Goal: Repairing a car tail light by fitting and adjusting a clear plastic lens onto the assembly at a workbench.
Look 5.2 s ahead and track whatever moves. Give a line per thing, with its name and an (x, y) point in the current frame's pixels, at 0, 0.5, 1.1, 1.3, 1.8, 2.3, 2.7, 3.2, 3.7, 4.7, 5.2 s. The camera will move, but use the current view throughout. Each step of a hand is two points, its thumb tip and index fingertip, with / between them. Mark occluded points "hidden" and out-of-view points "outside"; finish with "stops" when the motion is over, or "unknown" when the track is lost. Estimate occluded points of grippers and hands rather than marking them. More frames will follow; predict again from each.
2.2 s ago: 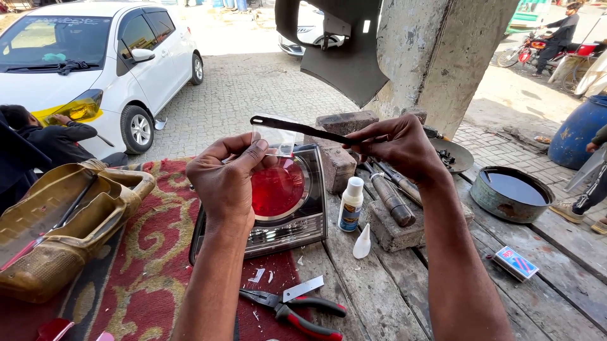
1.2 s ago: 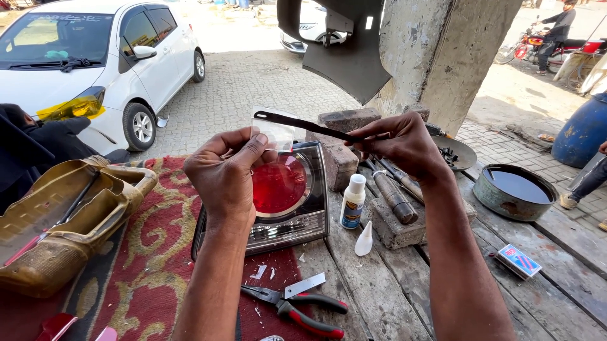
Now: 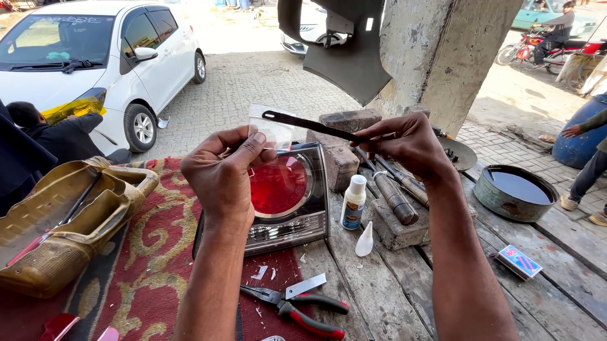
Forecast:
clear plastic lens piece: (271, 128) (269, 126) (297, 134) (318, 145) (333, 152) (337, 154) (339, 154) (338, 153) (338, 153) (347, 156) (338, 153)
flat black metal blade: (313, 126) (330, 97) (380, 159) (377, 154) stops
left hand: (264, 135)/(254, 129) (259, 134)/(249, 127) (288, 145)/(281, 135) (306, 151)/(299, 142) (318, 161)/(311, 154) (320, 163)/(314, 155) (320, 162)/(314, 153) (321, 162)/(315, 154) (321, 162)/(314, 154) (326, 165)/(318, 157) (321, 162)/(314, 154)
right hand: (356, 150)/(357, 133) (371, 131)/(374, 116) (395, 157)/(391, 151) (394, 167)/(389, 163) (394, 164)/(394, 164) (393, 165)/(387, 165) stops

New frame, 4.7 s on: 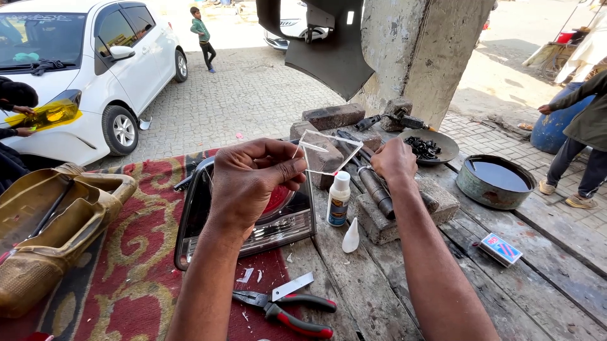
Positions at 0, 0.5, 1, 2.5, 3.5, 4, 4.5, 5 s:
clear plastic lens piece: (328, 152) (319, 149) (316, 147) (317, 147) (317, 148) (314, 147) (308, 145) (270, 132)
flat black metal blade: (362, 148) (361, 148) (362, 147) (364, 146) (363, 147) (363, 146) (363, 147) (320, 72)
left hand: (307, 162)/(300, 154) (302, 159)/(295, 151) (300, 157)/(292, 150) (301, 156)/(293, 148) (301, 156)/(293, 149) (298, 155)/(290, 149) (292, 154)/(285, 148) (258, 142)/(254, 136)
right hand: (375, 158)/(373, 157) (378, 156)/(373, 155) (378, 156)/(373, 156) (378, 158)/(371, 156) (377, 158)/(371, 156) (377, 159)/(370, 158) (379, 156)/(372, 153) (355, 117)/(355, 104)

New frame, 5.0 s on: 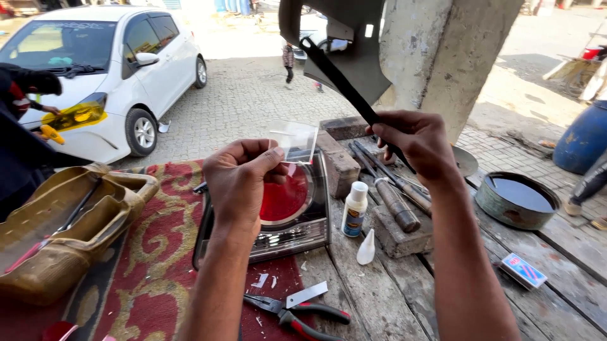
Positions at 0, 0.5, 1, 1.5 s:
clear plastic lens piece: (293, 143) (280, 140) stops
flat black metal blade: (343, 85) (327, 120) (328, 123) (328, 130)
left hand: (282, 152)/(277, 146) (269, 146)/(266, 140) stops
right hand: (377, 130)/(376, 118) (374, 142)/(371, 130) (376, 141)/(374, 131) (373, 146)/(370, 134)

